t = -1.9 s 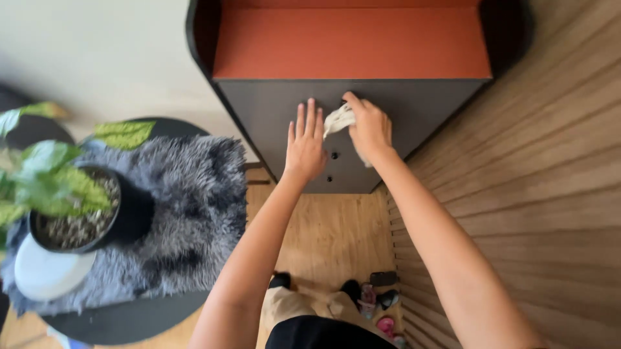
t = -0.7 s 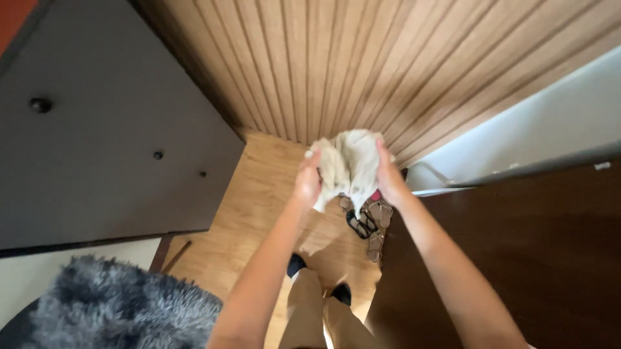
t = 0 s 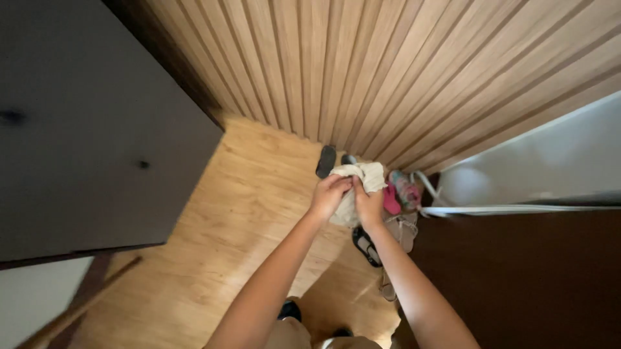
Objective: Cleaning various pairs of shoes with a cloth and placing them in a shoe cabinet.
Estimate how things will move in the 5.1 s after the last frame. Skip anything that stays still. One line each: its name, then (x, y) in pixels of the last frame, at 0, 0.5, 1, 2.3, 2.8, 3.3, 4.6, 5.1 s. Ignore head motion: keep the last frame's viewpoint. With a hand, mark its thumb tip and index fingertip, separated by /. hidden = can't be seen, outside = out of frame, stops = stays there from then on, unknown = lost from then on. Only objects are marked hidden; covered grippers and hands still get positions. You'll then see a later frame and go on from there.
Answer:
off-white cleaning cloth: (355, 186) (352, 212) (345, 194) hidden hidden hidden hidden hidden
pink and blue child's sneaker: hidden (335, 190) (323, 182) hidden hidden hidden hidden hidden
left hand: (354, 184)/(351, 177) (327, 196)/(331, 187) (318, 195)/(319, 193) outside unknown
right hand: (354, 178)/(363, 166) (358, 204)/(363, 196) (352, 188)/(360, 179) unknown

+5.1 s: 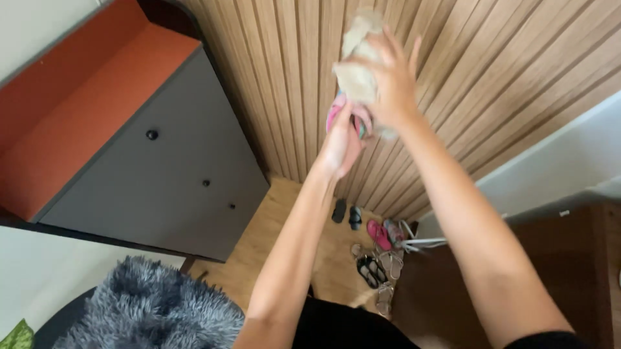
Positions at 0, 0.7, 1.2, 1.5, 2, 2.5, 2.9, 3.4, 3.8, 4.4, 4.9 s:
off-white cleaning cloth: (358, 68) (346, 95) (402, 73) (363, 105) (399, 85) (363, 104) (363, 100) (407, 99) (366, 102) (362, 102) (355, 108)
pink and blue child's sneaker: (347, 109) (353, 127) (353, 109) (344, 102) (350, 117) (340, 137) (348, 133) (358, 122) (337, 134) (336, 113) (353, 107)
left hand: (347, 102)/(362, 104) (335, 100)/(360, 97) (330, 121)/(352, 112) (301, 116)/(341, 108) (323, 122)/(349, 117) (319, 117)/(359, 112) (324, 110)/(355, 115) (335, 120)/(349, 125) (366, 136)/(372, 132) (371, 132)/(372, 109) (367, 141)/(369, 116)
right hand: (346, 88)/(344, 68) (340, 94)/(341, 80) (420, 51)/(413, 44) (361, 134)/(353, 105) (405, 70)/(405, 59) (352, 134)/(345, 117) (347, 118)/(352, 90) (405, 98)/(410, 79) (366, 99)/(362, 87) (351, 109)/(352, 97) (352, 127)/(346, 112)

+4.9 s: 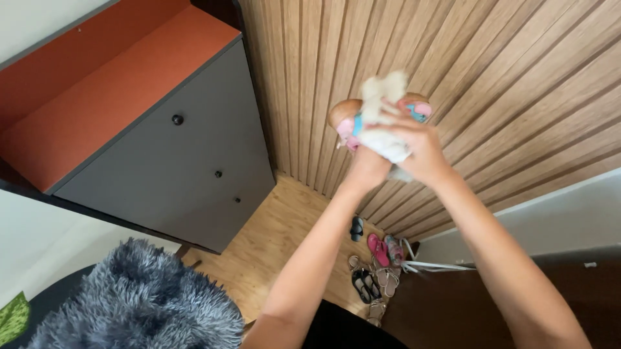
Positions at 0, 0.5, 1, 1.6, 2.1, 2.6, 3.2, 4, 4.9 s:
off-white cleaning cloth: (383, 121) (403, 128) (383, 124) (404, 96) (374, 139) (393, 153) (417, 134) (403, 155) (445, 150)
pink and blue child's sneaker: (374, 120) (361, 129) (376, 135) (395, 141) (346, 106) (350, 143) (377, 147) (387, 132) (398, 127)
left hand: (383, 156)/(389, 131) (390, 147)/(394, 139) (357, 105)/(387, 106) (392, 175)/(391, 153) (366, 150)/(358, 128) (364, 161)/(359, 153) (381, 149)/(382, 154) (396, 129)/(390, 130) (385, 127)/(392, 125)
right hand: (377, 140)/(374, 124) (396, 119)/(398, 100) (366, 133)/(368, 110) (413, 105)/(411, 91) (355, 145)/(361, 120) (397, 135)/(400, 140) (422, 127)/(428, 113) (429, 136)/(405, 135) (460, 98)/(438, 83)

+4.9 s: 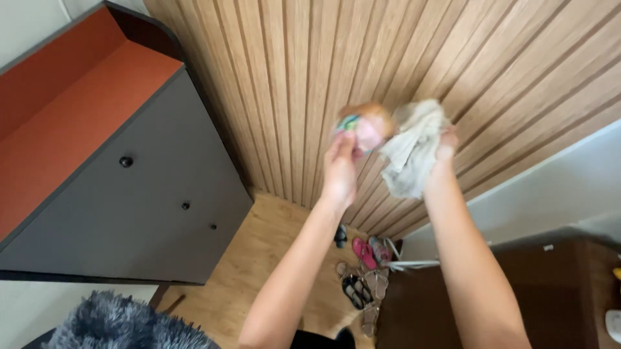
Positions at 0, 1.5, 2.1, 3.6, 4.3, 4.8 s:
off-white cleaning cloth: (412, 147) (326, 142) (342, 155) (326, 166) (259, 149) (244, 218)
pink and blue child's sneaker: (363, 129) (318, 120) (332, 127) (295, 172) (247, 186) (196, 230)
left hand: (351, 131)/(357, 127) (327, 174)/(330, 164) (343, 168)/(340, 156) (306, 174)/(297, 181) (247, 197)/(253, 205) (196, 238)/(205, 243)
right hand: (420, 93)/(397, 80) (324, 156)/(332, 118) (343, 155)/(351, 146) (322, 119)/(323, 115) (260, 161)/(259, 146) (234, 220)/(221, 197)

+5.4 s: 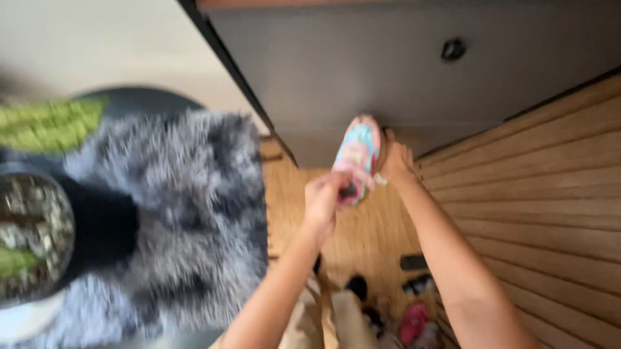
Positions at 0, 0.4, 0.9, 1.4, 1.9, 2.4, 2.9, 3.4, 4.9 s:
off-white cleaning cloth: (379, 178) (370, 212) (374, 222) (401, 204) (423, 170) (427, 186) (410, 185) (434, 334) (383, 304)
pink and blue child's sneaker: (356, 160) (353, 170) (346, 171) (381, 163) (392, 131) (398, 144) (389, 146) stops
pink and blue child's sneaker: (427, 335) (427, 335) (427, 335) (427, 335) (427, 335) (427, 335) (427, 335) (427, 335) (414, 312)
gray tilt-out shoe cabinet drawer with red interior: (374, 139) (379, 156) (387, 167) stops
left hand: (346, 174)/(344, 180) (343, 171)/(343, 180) (348, 164)/(351, 177) (370, 150)/(369, 155) (378, 153)/(373, 152) (374, 167)/(370, 166) (396, 183)/(392, 179) (432, 309)/(431, 306) (387, 294)/(388, 295)
right hand: (380, 159)/(386, 140) (374, 207)/(378, 205) (368, 222)/(370, 191) (390, 186)/(388, 167) (408, 141)/(397, 129) (403, 160)/(398, 141) (403, 198)/(428, 172) (449, 323)/(441, 321) (393, 302)/(393, 308)

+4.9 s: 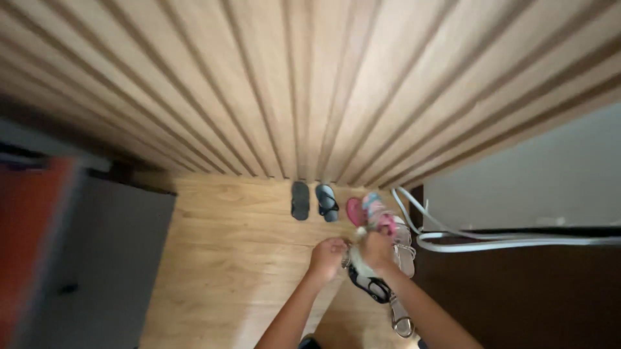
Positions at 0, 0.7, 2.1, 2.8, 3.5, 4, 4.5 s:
off-white cleaning cloth: (358, 258) (304, 249) hidden hidden hidden hidden hidden
pink and blue child's sneaker: (378, 214) (301, 67) hidden outside outside hidden hidden
left hand: (344, 250)/(348, 248) (392, 67)/(294, 86) unknown
right hand: (358, 243)/(366, 243) (314, 223)/(321, 186) unknown

